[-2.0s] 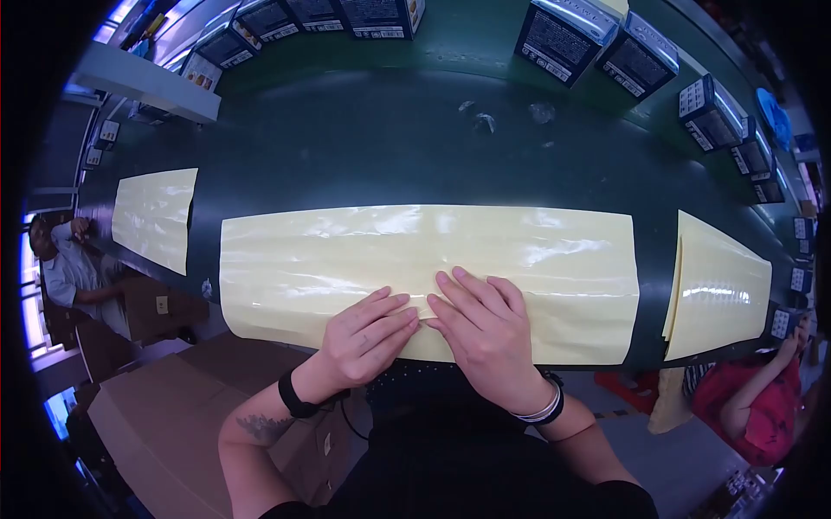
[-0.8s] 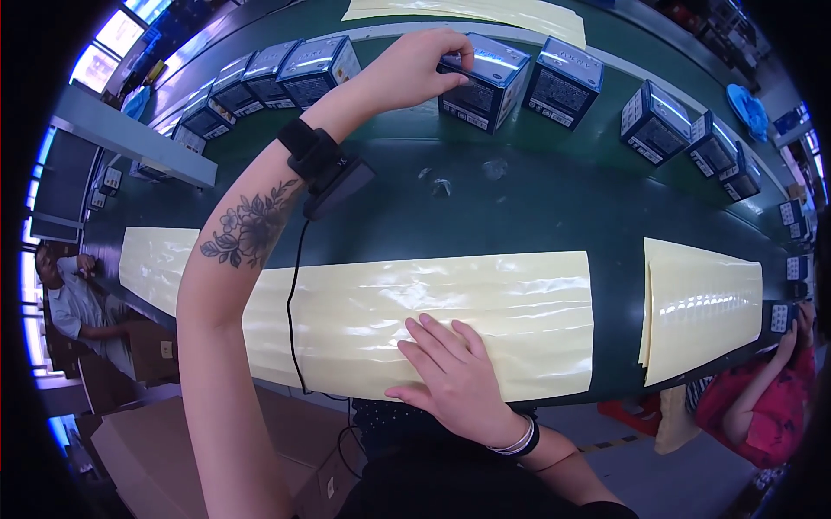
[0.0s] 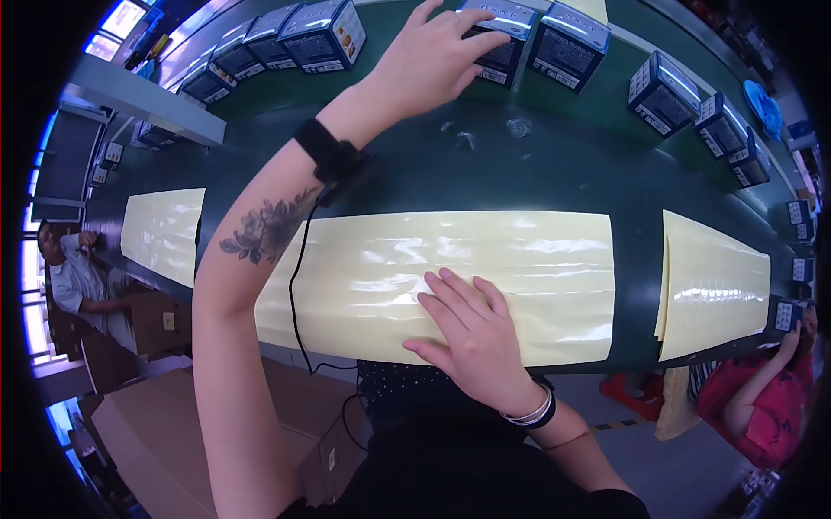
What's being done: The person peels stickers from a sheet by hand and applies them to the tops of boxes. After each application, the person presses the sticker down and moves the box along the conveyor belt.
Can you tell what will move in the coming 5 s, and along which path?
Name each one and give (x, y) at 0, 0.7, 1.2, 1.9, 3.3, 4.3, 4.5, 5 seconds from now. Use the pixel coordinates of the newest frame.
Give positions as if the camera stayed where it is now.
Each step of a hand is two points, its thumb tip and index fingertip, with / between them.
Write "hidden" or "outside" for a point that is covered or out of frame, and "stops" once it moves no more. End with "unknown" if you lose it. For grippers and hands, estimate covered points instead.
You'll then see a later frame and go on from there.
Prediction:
glossy yellow sticker sheet: (426, 285) (422, 295) (438, 296) (492, 296) (505, 306) (492, 308) (487, 308) (498, 305)
small clear sticker: hidden hidden (432, 319) (552, 39) hidden hidden hidden hidden
left hand: (476, 65)/(496, 42) (414, 318)/(422, 297) (421, 327)/(423, 323) (548, 43)/(545, 35) (513, 316)/(560, 256) (496, 358)/(508, 339) (492, 373)/(502, 347) (497, 381)/(504, 372)
right hand: (409, 347)/(423, 301) (439, 326)/(440, 296) (455, 320)/(455, 296) (479, 335)/(474, 307) (527, 322)/(520, 303) (511, 350)/(525, 317) (508, 379)/(513, 346) (514, 384)/(514, 354)

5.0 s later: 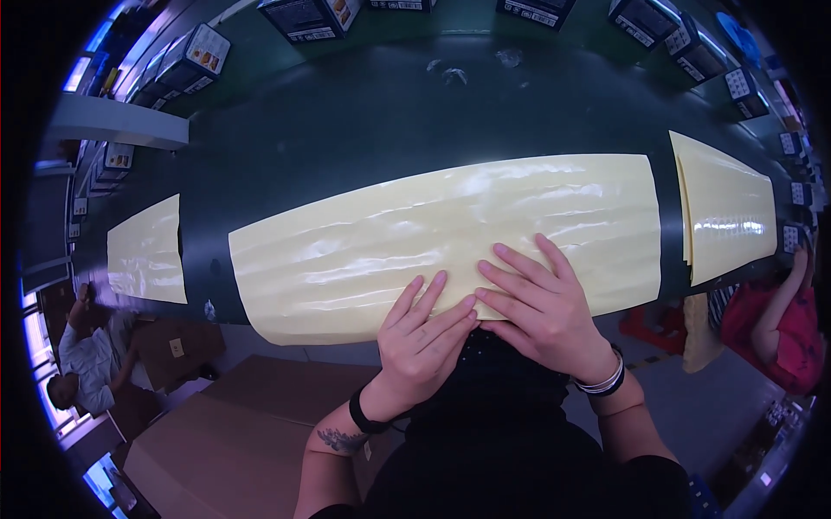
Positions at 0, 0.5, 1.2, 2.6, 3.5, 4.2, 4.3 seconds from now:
glossy yellow sticker sheet: (452, 244) (470, 245) (486, 230) (516, 219) (519, 224) (530, 226) (529, 226)
small clear sticker: hidden hidden (495, 332) outside hidden hidden hidden
left hand: (470, 326)/(473, 314) (471, 324)/(478, 313) (483, 343)/(487, 344) outside (472, 286)/(487, 251) (478, 292)/(490, 286) (479, 293)/(491, 288)
right hand: (488, 326)/(478, 293) (500, 323)/(492, 294) (507, 321)/(504, 274) (507, 292)/(508, 250) (524, 280)/(529, 244) (537, 278)/(547, 259) (538, 278)/(547, 259)

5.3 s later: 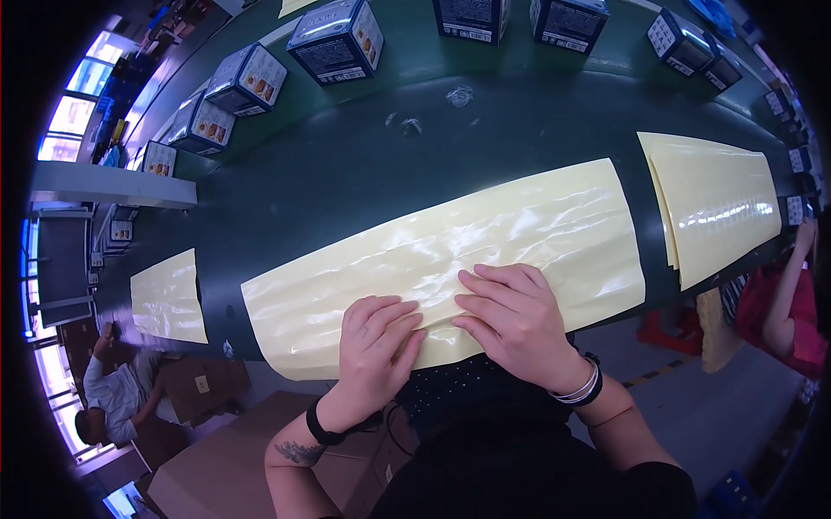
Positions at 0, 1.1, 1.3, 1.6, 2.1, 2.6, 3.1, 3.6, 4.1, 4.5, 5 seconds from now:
glossy yellow sticker sheet: (449, 272) (462, 268) (471, 267) (476, 271) (480, 269) (484, 267) (489, 260) (479, 258) (490, 247) (493, 251) (507, 248)
small clear sticker: hidden (431, 342) (446, 308) (427, 29) (424, 4) (434, 4) hidden hidden hidden hidden hidden
left hand: (416, 331)/(420, 317) (417, 348)/(420, 342) (427, 312)/(432, 304) (423, 37)/(417, 25) (423, 13)/(417, 5) (429, 14)/outside (455, 319)/(462, 283) (452, 320)/(448, 288) (469, 296)/(471, 271) (475, 296)/(484, 277) (479, 302)/(484, 290)
right hand: (461, 320)/(464, 299) (473, 313)/(475, 292) (480, 312)/(484, 289) (478, 318)/(480, 294) unknown

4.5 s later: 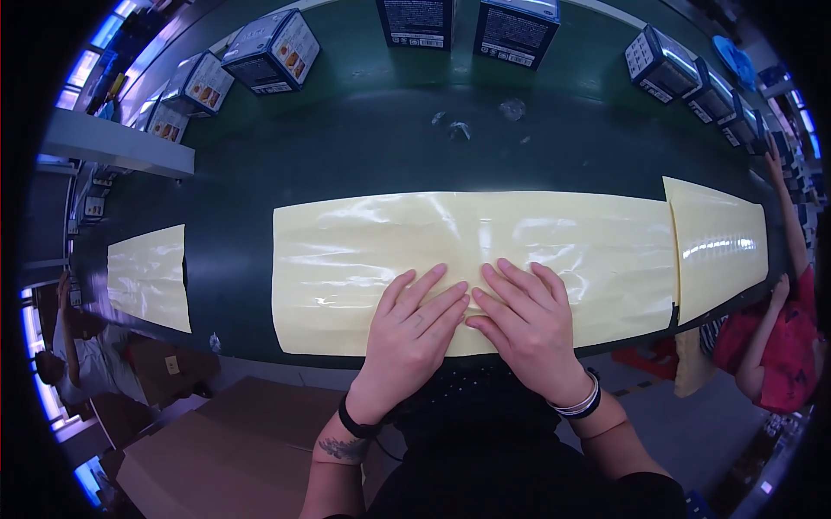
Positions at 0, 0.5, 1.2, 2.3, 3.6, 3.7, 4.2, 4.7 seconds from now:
glossy yellow sticker sheet: (478, 270) (493, 268) (513, 273) (510, 280) (521, 269) (534, 273) (555, 274) (565, 271)
small clear sticker: hidden (470, 323) (495, 26) hidden hidden hidden hidden hidden
small clear sticker: hidden hidden hidden hidden hidden (509, 344) (651, 61) (643, 49)
left hand: (452, 316)/(465, 298) (456, 323)/(463, 312) (493, 33)/(486, 21) (475, 322)/(500, 292) (489, 344)/(496, 339) (499, 349)/(504, 344) (646, 69)/(640, 56) (639, 56)/(642, 45)
right hand: (474, 322)/(478, 292) (477, 326)/(486, 289) (485, 349)/(500, 289) (505, 362)/(508, 313) (514, 346)/(525, 304) (518, 345)/(532, 302) (516, 349)/(525, 310) (522, 347)/(531, 309)

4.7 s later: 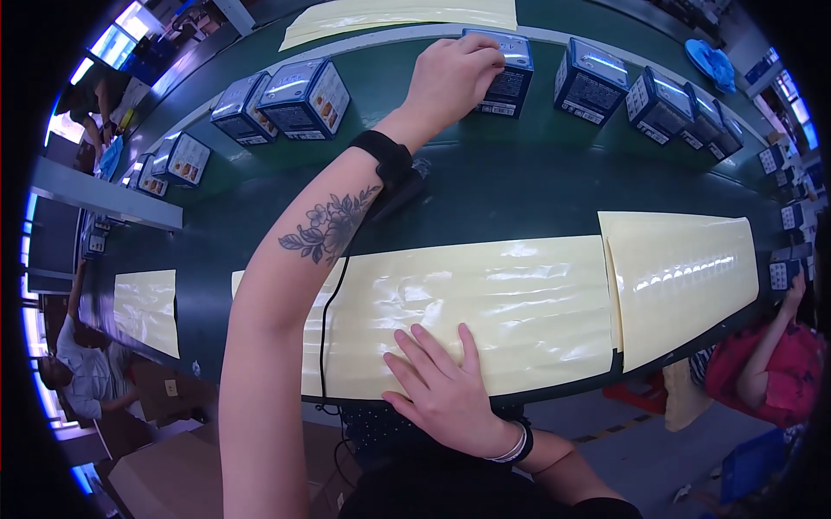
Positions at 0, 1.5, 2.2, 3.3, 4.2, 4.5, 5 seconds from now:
glossy yellow sticker sheet: (435, 322) (401, 338) (410, 343) (473, 335) (433, 342) (418, 345) (444, 346)
small clear sticker: hidden hidden (385, 411) (558, 74) hidden hidden hidden
left hand: (499, 74)/(498, 59) (396, 406)/(400, 398) (379, 423)/(374, 416) (550, 80)/(553, 69) (396, 392)/(396, 365) (390, 388)/(391, 374) (391, 396)/(389, 394)
right hand: (389, 396)/(392, 359) (412, 413)/(411, 378) (404, 428)/(416, 372) (422, 429)/(431, 376) (421, 392)/(420, 361) (410, 387)/(409, 362) (416, 387)/(419, 360)

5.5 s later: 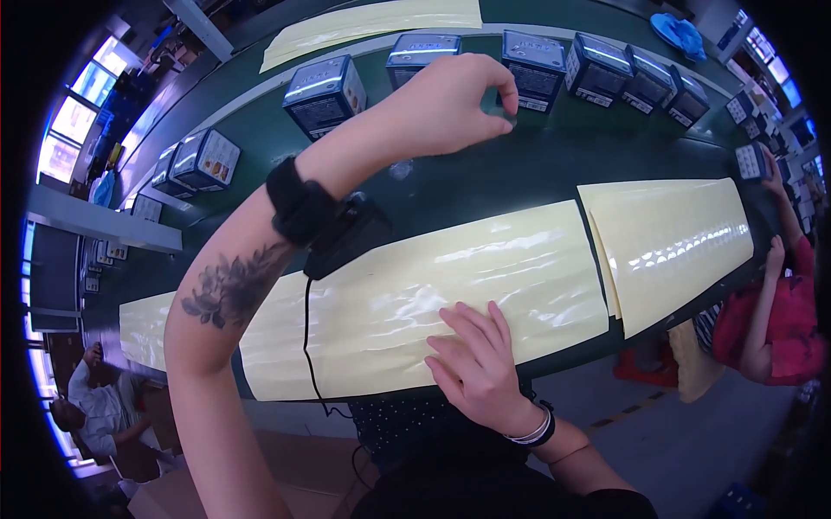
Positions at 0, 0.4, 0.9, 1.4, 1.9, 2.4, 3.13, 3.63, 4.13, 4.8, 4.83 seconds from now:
glossy yellow sticker sheet: (435, 311) (460, 304) (459, 309) (414, 317) (390, 322) (408, 319) (444, 314) (454, 312) (490, 292) (485, 288) (480, 289)
small clear sticker: (512, 119) (527, 76) (519, 79) hidden hidden hidden hidden hidden hidden hidden hidden
small clear sticker: hidden hidden hidden hidden hidden (368, 387) (557, 98) (543, 84) hidden hidden hidden
left hand: (501, 125)/(493, 110) (526, 80)/(525, 69) (513, 85)/(514, 72) (385, 367)/(403, 336) (366, 379)/(366, 362) (361, 389)/(360, 384) (551, 107)/(548, 98) (543, 90)/(538, 83) (527, 102)/(529, 99) (456, 318)/(482, 268) (437, 342)/(458, 289)
right hand: (431, 362)/(436, 341) (418, 376)/(422, 357) (423, 372)/(427, 352) (433, 361)/(433, 339) (388, 384)/(382, 361) (384, 386)/(384, 358) (381, 395)/(382, 361) (383, 393)/(384, 357) (385, 382)/(387, 358) (402, 371)/(403, 351) (401, 367)/(403, 348)

